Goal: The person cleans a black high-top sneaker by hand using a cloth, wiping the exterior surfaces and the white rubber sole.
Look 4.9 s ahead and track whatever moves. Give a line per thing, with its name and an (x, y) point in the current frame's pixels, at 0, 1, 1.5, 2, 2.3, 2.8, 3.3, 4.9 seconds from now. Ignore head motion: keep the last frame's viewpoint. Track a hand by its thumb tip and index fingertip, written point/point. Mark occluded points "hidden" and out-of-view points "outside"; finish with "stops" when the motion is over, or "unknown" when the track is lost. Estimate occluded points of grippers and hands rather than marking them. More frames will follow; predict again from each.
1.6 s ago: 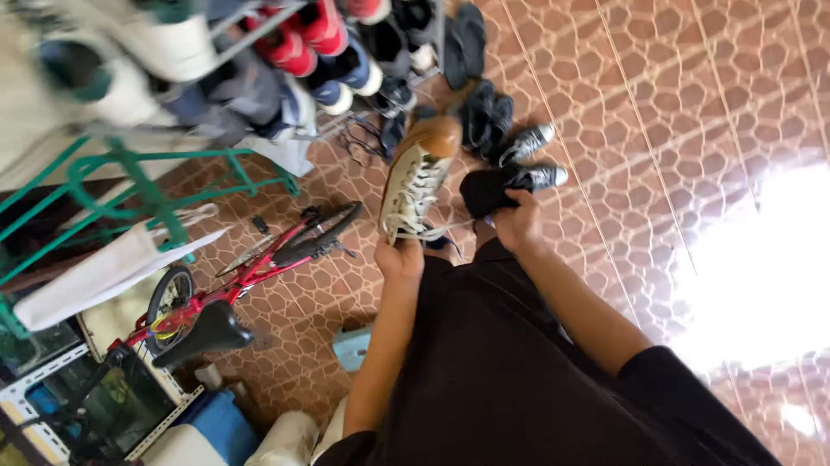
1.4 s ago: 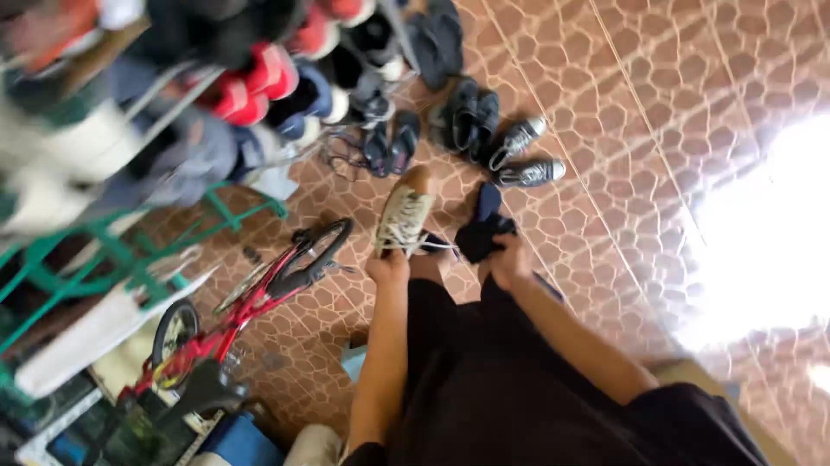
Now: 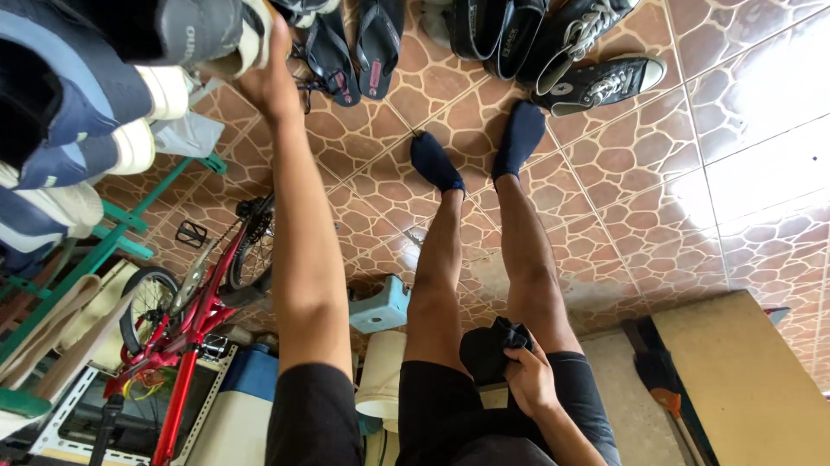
beige sneaker with tan toe cap: (246, 39) (267, 14) (329, 97) stops
black cloth: (492, 349) (489, 353) (484, 341) (482, 340) (496, 327) (541, 320) (451, 349) (435, 253)
black high-top sneaker: (575, 35) (575, 35) (575, 35) (546, 37) (580, 13) (524, 284) (402, 358) (407, 240)
left hand: (275, 35)/(213, 46) (296, 13)/(214, 26) (351, 48)/(322, 54) (523, 70)/(526, 59) (549, 62)/(556, 56) (487, 295)/(477, 291) (462, 351)/(442, 331) (445, 263)/(439, 272)
right hand: (511, 352)/(504, 327) (506, 354)/(500, 331) (501, 344)/(496, 320) (499, 349)/(498, 330) (516, 334)/(510, 310) (572, 277)/(542, 270) (451, 363)/(433, 322) (336, 70)/(349, 55)

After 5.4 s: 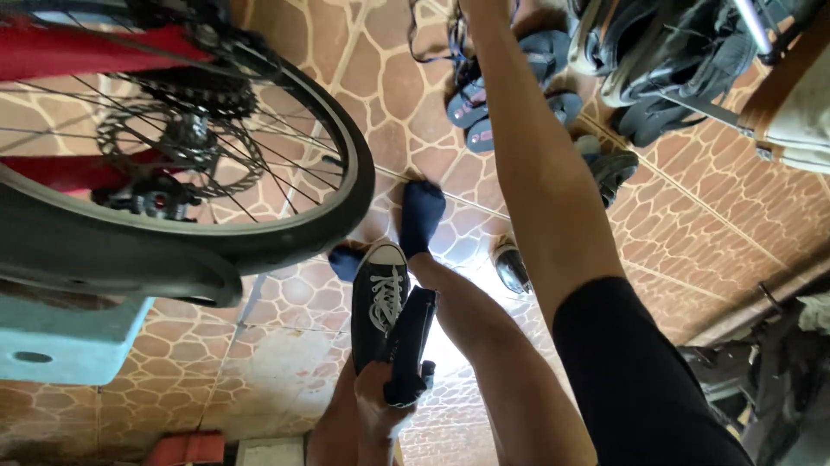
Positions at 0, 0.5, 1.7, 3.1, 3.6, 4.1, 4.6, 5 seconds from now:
black cloth: (411, 346) (387, 369) hidden outside hidden hidden hidden hidden
black high-top sneaker: (379, 308) (344, 336) outside outside outside outside outside outside
left hand: (406, 379)/(382, 382) (398, 398)/(376, 404) unknown

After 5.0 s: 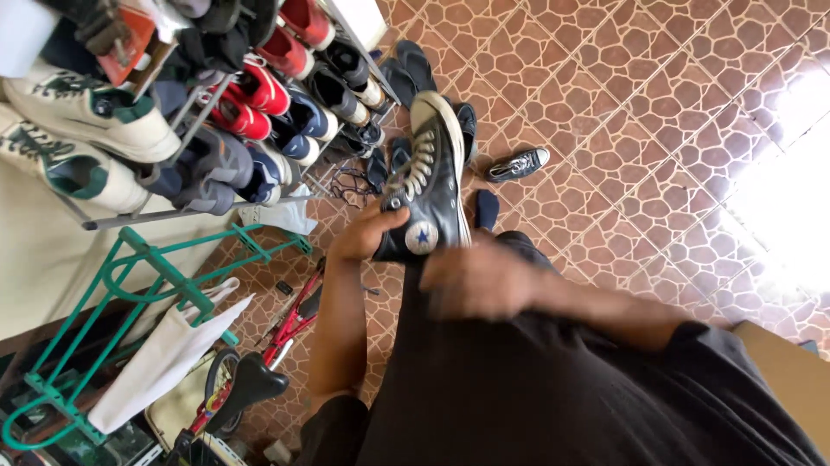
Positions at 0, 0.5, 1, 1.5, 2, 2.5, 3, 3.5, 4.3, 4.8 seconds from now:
black cloth: hidden (535, 137) (497, 150) (493, 185) (449, 229) (448, 253) (447, 273) (370, 261) (387, 285) (426, 213)
black high-top sneaker: (429, 181) (435, 128) (420, 120) (413, 147) (376, 166) (433, 222) (395, 246) (370, 265) (358, 221) (371, 182)
left hand: (403, 214)/(418, 193) (399, 142)/(410, 134) (386, 139)/(394, 120) (399, 211)/(411, 188) (409, 263)/(402, 260) (470, 354)/(449, 323) (412, 363)/(398, 350) (346, 234)/(361, 229) (300, 237)/(341, 211) (322, 198)/(362, 161)
right hand: (452, 304)/(433, 295) (516, 184)/(512, 162) (512, 189)/(492, 170) (495, 182)/(479, 135) (443, 248)/(423, 211) (473, 240)/(452, 231) (422, 239)/(409, 240) (393, 282)/(377, 259) (394, 286)/(374, 266) (434, 230)/(413, 211)

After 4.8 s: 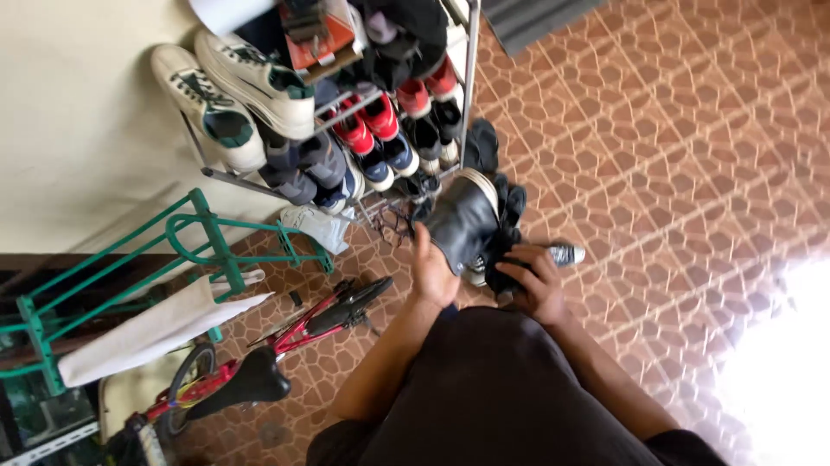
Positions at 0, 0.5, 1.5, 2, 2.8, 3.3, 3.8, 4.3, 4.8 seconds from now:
black cloth: (503, 264) (550, 216) (574, 187) (527, 228) (514, 276) (489, 289) (531, 275) (685, 259) (703, 240)
black high-top sneaker: (462, 223) (495, 194) (512, 181) (532, 192) (466, 220) (446, 252) (499, 250) (624, 238) (662, 229)
left hand: (416, 221)/(459, 203) (447, 199)/(486, 173) (481, 215)/(496, 180) (480, 249)/(511, 208) (406, 240)/(436, 201) (404, 267)/(423, 230) (462, 259)/(484, 228) (586, 247)/(599, 216) (637, 244)/(644, 209)
right hand: (502, 281)/(495, 258) (547, 234)/(542, 212) (559, 208)/(562, 182) (546, 225)/(533, 210) (525, 292)/(512, 275) (495, 311)/(484, 289) (534, 297)/(526, 276) (673, 281)/(673, 259) (701, 263)/(701, 243)

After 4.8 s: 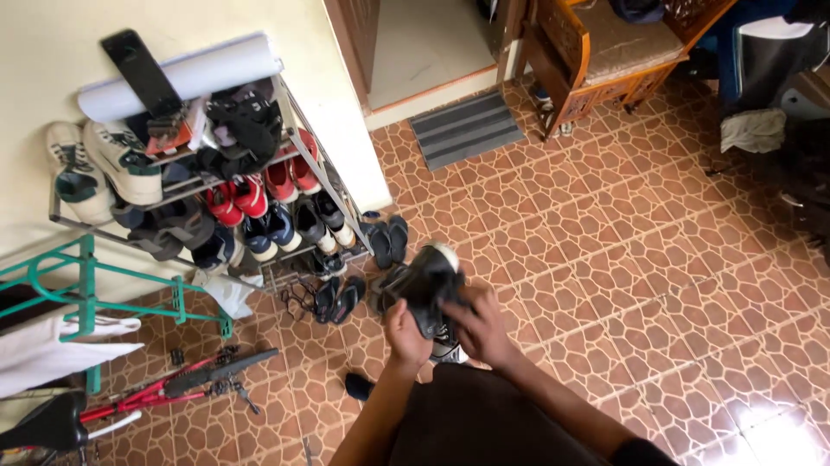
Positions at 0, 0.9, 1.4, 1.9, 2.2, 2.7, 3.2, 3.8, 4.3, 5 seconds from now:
black cloth: (449, 302) (468, 312) (456, 301) (448, 298) (458, 304) (469, 279) (482, 270) (507, 284) (558, 301) (516, 396)
black high-top sneaker: (425, 290) (440, 303) (429, 298) (447, 287) (440, 296) (440, 287) (454, 266) (492, 270) (534, 287) (478, 393)
left hand: (397, 299)/(417, 272) (412, 299)/(431, 276) (406, 305)/(425, 278) (424, 309)/(436, 281) (418, 309)/(435, 284) (406, 293)/(428, 271) (420, 270)/(447, 250) (465, 287)/(481, 263) (501, 305)/(516, 278) (444, 432)/(456, 381)
right hand: (454, 324)/(440, 303) (474, 329)/(457, 308) (465, 329)/(449, 309) (460, 320)/(442, 300) (470, 329)/(452, 307) (470, 311)/(459, 285) (474, 305)/(468, 278) (515, 313)/(502, 291) (567, 333)/(551, 315) (527, 420)/(510, 409)

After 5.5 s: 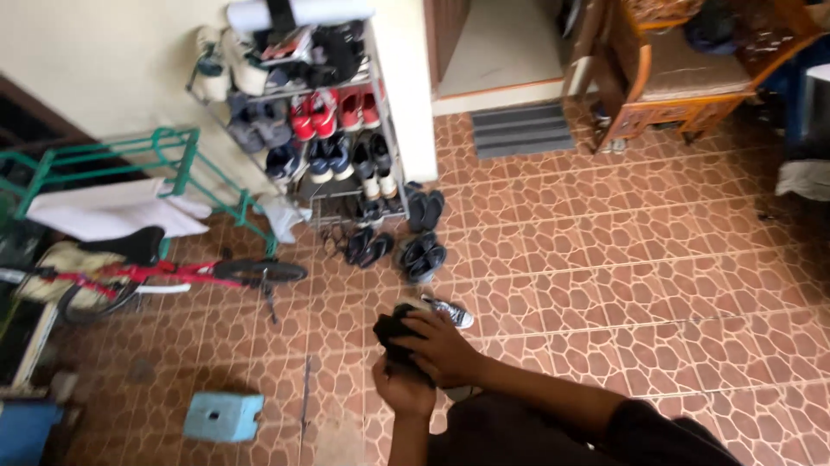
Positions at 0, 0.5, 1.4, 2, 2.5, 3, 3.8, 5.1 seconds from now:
black cloth: (396, 329) (390, 295) (351, 189) (328, 195) (317, 209) (355, 231) (413, 274) (385, 265)
black high-top sneaker: (407, 344) (388, 295) (356, 187) (323, 213) (316, 213) (365, 236) (407, 269) (389, 258)
left hand: (378, 355)/(397, 327) (365, 317)/(384, 293) (315, 206)/(356, 188) (281, 229)/(324, 216) (273, 227)/(316, 215) (328, 236)/(368, 230) (369, 256)/(411, 256) (358, 264)/(393, 258)
right hand: (416, 364)/(400, 347) (406, 341)/(388, 309) (342, 233)/(351, 199) (307, 238)/(325, 211) (302, 243)/(322, 210) (349, 261)/(356, 232) (418, 300)/(417, 270) (391, 291)/(387, 255)

